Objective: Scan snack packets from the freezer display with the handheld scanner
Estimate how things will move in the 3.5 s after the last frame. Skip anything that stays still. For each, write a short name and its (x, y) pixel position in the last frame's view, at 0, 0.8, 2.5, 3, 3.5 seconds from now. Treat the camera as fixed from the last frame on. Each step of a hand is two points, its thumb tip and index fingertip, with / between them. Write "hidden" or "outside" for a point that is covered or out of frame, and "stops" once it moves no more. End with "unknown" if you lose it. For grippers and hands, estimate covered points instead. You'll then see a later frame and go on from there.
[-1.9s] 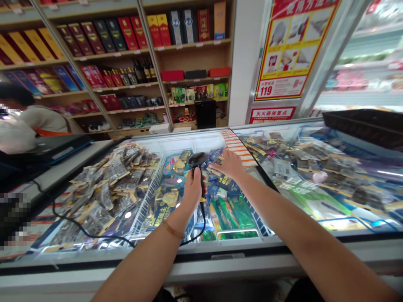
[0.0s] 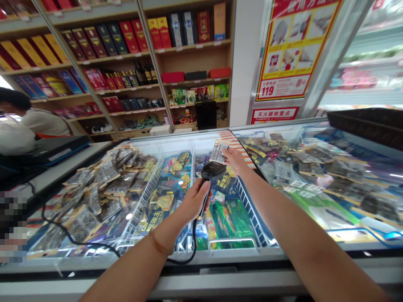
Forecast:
black handheld barcode scanner: (212, 171) (72, 159) (193, 159) (201, 160) (202, 159)
clear snack packet with tan edges: (219, 152) (174, 154) hidden hidden hidden
left hand: (213, 181)/(210, 190) (67, 158)/(89, 169) (196, 163)/(198, 175) (201, 167)/(203, 179) (203, 166)/(205, 178)
right hand: (219, 147)/(219, 151) (173, 147)/(180, 152) (261, 149)/(264, 140) (254, 136)/(266, 135) (271, 171)/(265, 159)

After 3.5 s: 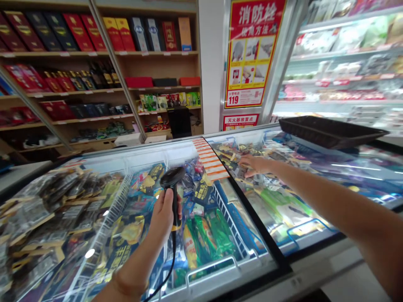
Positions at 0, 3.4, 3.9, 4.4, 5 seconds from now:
black handheld barcode scanner: (172, 178) (106, 182) (123, 183) (149, 186) (149, 187)
left hand: (173, 188)/(177, 199) (102, 193)/(121, 200) (124, 192)/(134, 200) (150, 196)/(154, 203) (150, 196)/(154, 204)
right hand: (243, 178)/(237, 166) (130, 183)/(133, 187) unknown

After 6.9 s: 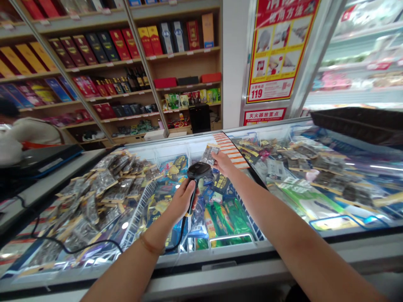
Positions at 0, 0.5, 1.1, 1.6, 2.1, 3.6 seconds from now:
black handheld barcode scanner: (199, 171) (110, 167) (72, 184) (172, 159) (205, 158) (212, 164)
clear snack packet with tan edges: (210, 154) (164, 174) (138, 187) hidden hidden hidden
left hand: (197, 180)/(195, 187) (112, 166)/(118, 177) (70, 183)/(86, 194) (172, 159)/(176, 169) (208, 164)/(205, 172) (213, 171)/(210, 178)
right hand: (209, 152)/(209, 152) (162, 170)/(171, 174) (141, 186)/(142, 187) (221, 164)/(216, 163) unknown

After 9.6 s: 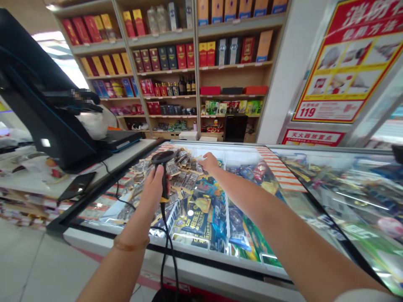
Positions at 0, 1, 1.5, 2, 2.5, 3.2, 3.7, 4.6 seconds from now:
black handheld barcode scanner: (162, 159) (264, 159) (261, 165) (263, 168) (274, 179) (277, 180) (254, 160) (162, 156)
clear snack packet with tan edges: hidden hidden outside (335, 181) (270, 165) (268, 165) (261, 171) (196, 166)
left hand: (164, 163)/(165, 171) (269, 164)/(260, 173) (267, 172)/(257, 179) (268, 174)/(258, 183) (280, 188)/(266, 193) (282, 188)/(267, 194) (259, 167)/(252, 174) (166, 158)/(165, 167)
right hand: (198, 161)/(202, 159) (397, 191)/outside outside unknown

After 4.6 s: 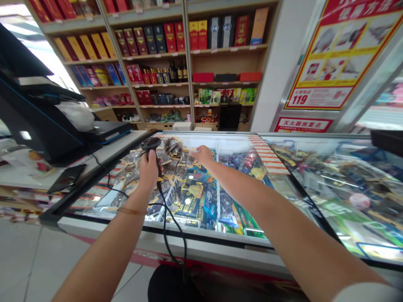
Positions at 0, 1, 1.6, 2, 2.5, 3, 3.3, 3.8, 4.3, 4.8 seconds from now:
black handheld barcode scanner: (150, 145) (233, 146) (225, 148) (223, 147) (231, 150) (231, 150) (234, 150) (234, 152) (247, 158) (255, 163)
clear snack packet with tan edges: hidden hidden hidden hidden hidden (331, 171) (281, 152) (243, 154) (251, 151) (251, 150)
clear packet of dark snacks: hidden (396, 210) (365, 204) (365, 204) (365, 204) hidden hidden hidden hidden hidden
left hand: (154, 147)/(155, 156) (235, 153)/(231, 160) (229, 154)/(223, 160) (226, 155)/(221, 161) (234, 157)/(228, 162) (236, 157)/(230, 164) (237, 158)/(232, 164) (239, 158)/(232, 165) (249, 164)/(241, 173) (257, 170)/(245, 178)
right hand: (190, 154)/(194, 151) (392, 191)/outside (343, 163)/(350, 164) unknown

